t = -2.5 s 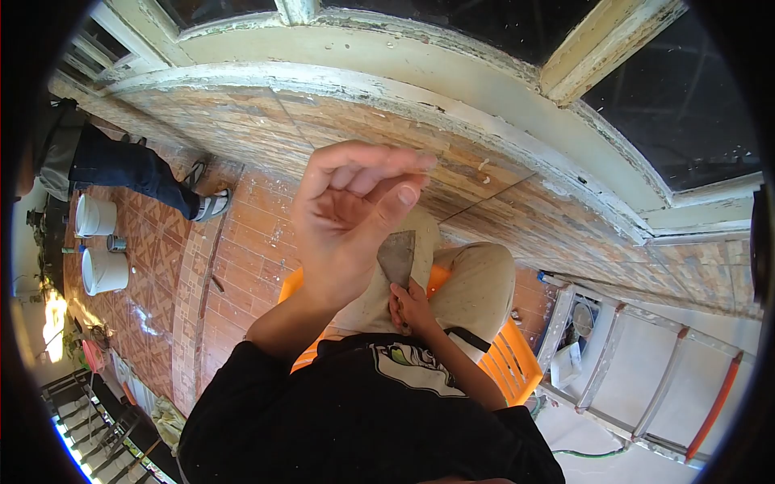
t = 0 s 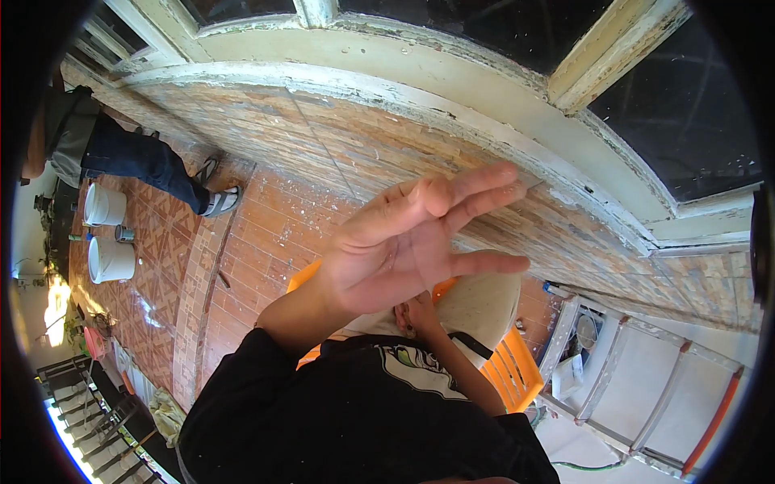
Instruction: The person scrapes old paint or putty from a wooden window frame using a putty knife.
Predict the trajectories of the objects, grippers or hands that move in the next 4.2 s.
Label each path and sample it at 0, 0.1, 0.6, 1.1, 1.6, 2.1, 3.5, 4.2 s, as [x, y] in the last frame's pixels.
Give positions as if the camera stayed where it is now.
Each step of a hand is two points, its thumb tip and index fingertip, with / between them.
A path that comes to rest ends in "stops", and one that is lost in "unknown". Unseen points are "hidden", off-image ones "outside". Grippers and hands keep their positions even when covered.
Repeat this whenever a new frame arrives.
putty knife with wooden handle: hidden [405, 316] [405, 316] [405, 315] hidden hidden [407, 317] [407, 284]
left hand: [414, 181]/[434, 218] [413, 187]/[428, 220] [406, 191]/[428, 223] [401, 201]/[440, 197] [383, 157]/[499, 195] [405, 222]/[427, 231] [440, 139]/[493, 166] [364, 130]/[485, 124]

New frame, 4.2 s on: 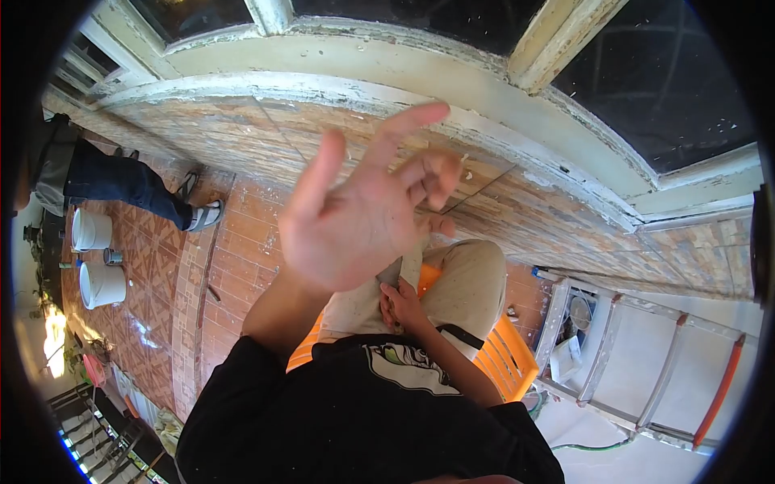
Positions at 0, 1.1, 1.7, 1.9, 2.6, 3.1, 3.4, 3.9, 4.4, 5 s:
putty knife with wooden handle: [390, 281] [442, 272] [444, 273] [442, 272] [442, 272] [417, 313] [438, 274] [439, 275] [444, 253] [436, 275]
left hand: [313, 130]/[437, 110] [361, 200]/[354, 191] [324, 158]/[362, 145] [333, 151]/[376, 131] [418, 195]/[412, 174] [421, 377]/[410, 380] outside outside [491, 440]/outside [425, 292]/[441, 286]
right hand: [383, 285]/[386, 292] [426, 279]/[424, 286] [433, 277]/[433, 285] [432, 278]/[432, 285] [429, 278]/[432, 288] [424, 280]/[427, 292] stops

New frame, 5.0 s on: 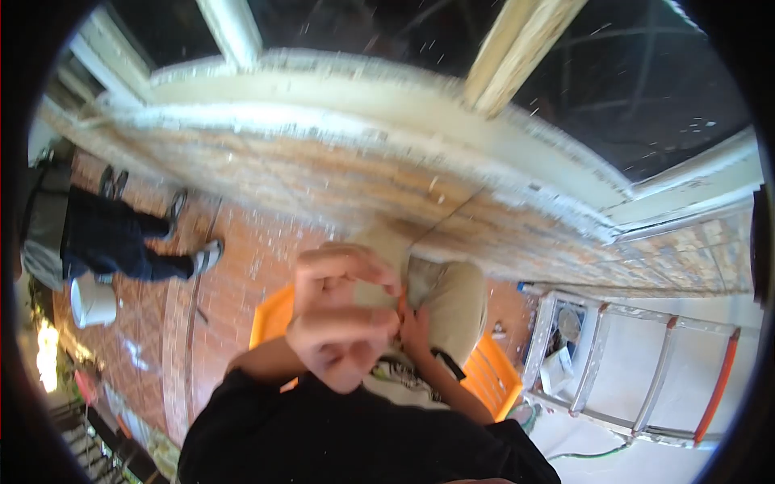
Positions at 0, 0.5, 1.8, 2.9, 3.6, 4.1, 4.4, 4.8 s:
putty knife with wooden handle: [415, 296] [419, 229] [499, 61] [464, 65] [418, 136] [414, 127] [411, 133] [415, 147]
left hand: [378, 319]/[383, 316] [337, 255]/[336, 229] [348, 273]/[340, 259] [276, 216]/[281, 222] stops
right hand: [401, 303]/[404, 310] [419, 248]/[417, 229] [555, 64]/[456, 53] [564, 35]/[431, 55] [487, 107]/[404, 117] [471, 106]/[399, 114] [456, 119]/[395, 124] [447, 139]/[397, 142]

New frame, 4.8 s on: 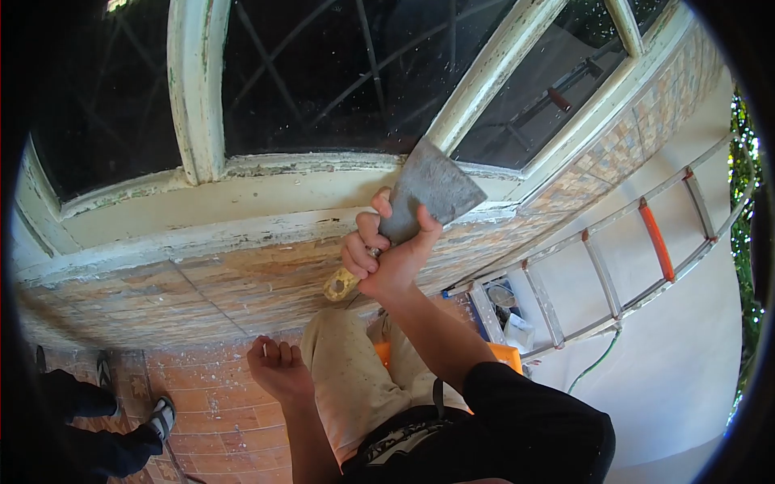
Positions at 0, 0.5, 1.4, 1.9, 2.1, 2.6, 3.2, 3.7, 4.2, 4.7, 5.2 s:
putty knife with wooden handle: [404, 215] [409, 216] [411, 215] [396, 218] [389, 218] [396, 227] [345, 341] [327, 333] [355, 349] [453, 239] [449, 226]
left hand: [257, 340]/[264, 343] [257, 339]/[265, 343] [253, 340]/[261, 345] [252, 340]/[261, 345] [253, 340]/[262, 346] [253, 340]/[262, 344] [317, 324]/[330, 325] [295, 326]/[300, 324] [327, 334]/[337, 326] [292, 329]/[298, 332] [279, 333]/[286, 336]
right hand: [429, 200]/[384, 217] [434, 201]/[388, 216] [437, 194]/[394, 208] [422, 191]/[378, 205] [407, 198]/[369, 211] [416, 204]/[379, 218] [337, 361]/[341, 335] [364, 391]/[351, 349] [375, 432]/[382, 415] [444, 381]/[454, 319] [444, 365]/[453, 310]

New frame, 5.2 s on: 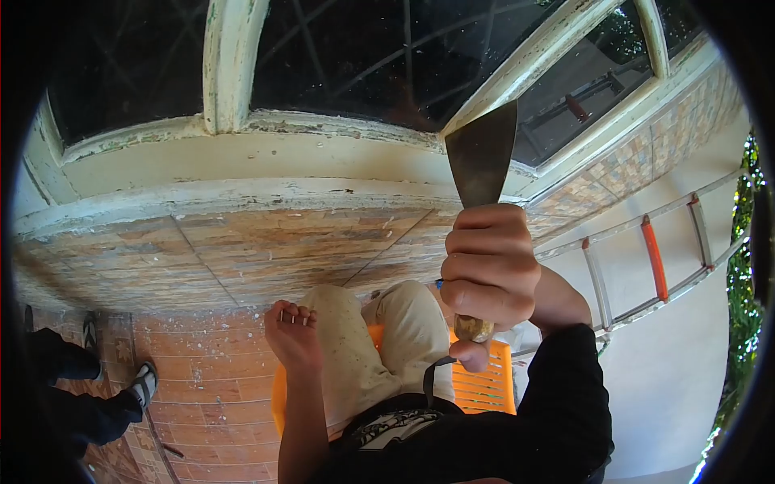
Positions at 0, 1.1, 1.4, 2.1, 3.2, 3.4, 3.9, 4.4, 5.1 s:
putty knife with wooden handle: [480, 203] [477, 184] [485, 201] [521, 191] [512, 178] [514, 178] [484, 183] [485, 189] [473, 186]
right hand: [463, 344]/[472, 289] [456, 330]/[473, 270] [462, 336]/[483, 282] [504, 346]/[519, 277] [502, 326]/[513, 263] [504, 332]/[516, 270] [478, 338]/[484, 270] [481, 345]/[490, 279] [465, 336]/[482, 275]

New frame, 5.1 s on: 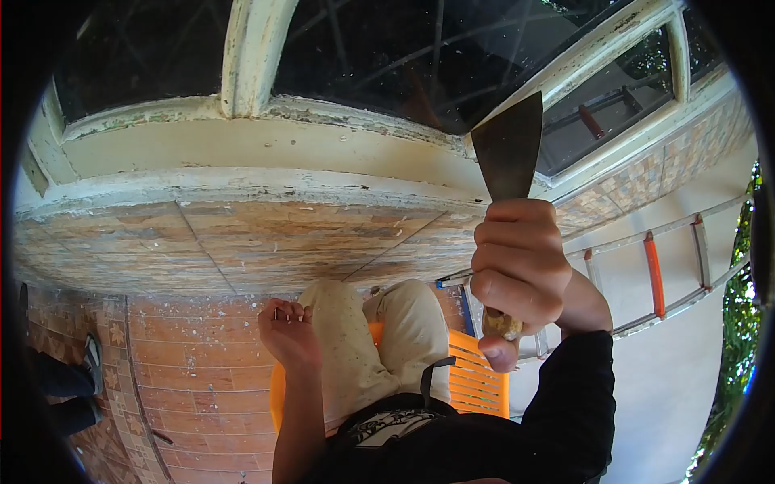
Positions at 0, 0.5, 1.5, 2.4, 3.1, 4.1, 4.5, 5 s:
putty knife with wooden handle: [509, 198] [517, 203] [521, 207] [524, 203] [526, 205] [520, 201] [511, 195] [522, 196]
right hand: [492, 350]/[508, 288] [507, 370]/[515, 292] [517, 372]/[515, 296] [526, 363]/[528, 291] [525, 362]/[531, 292] [522, 359]/[526, 290] [509, 348]/[516, 281] [516, 366]/[523, 284]

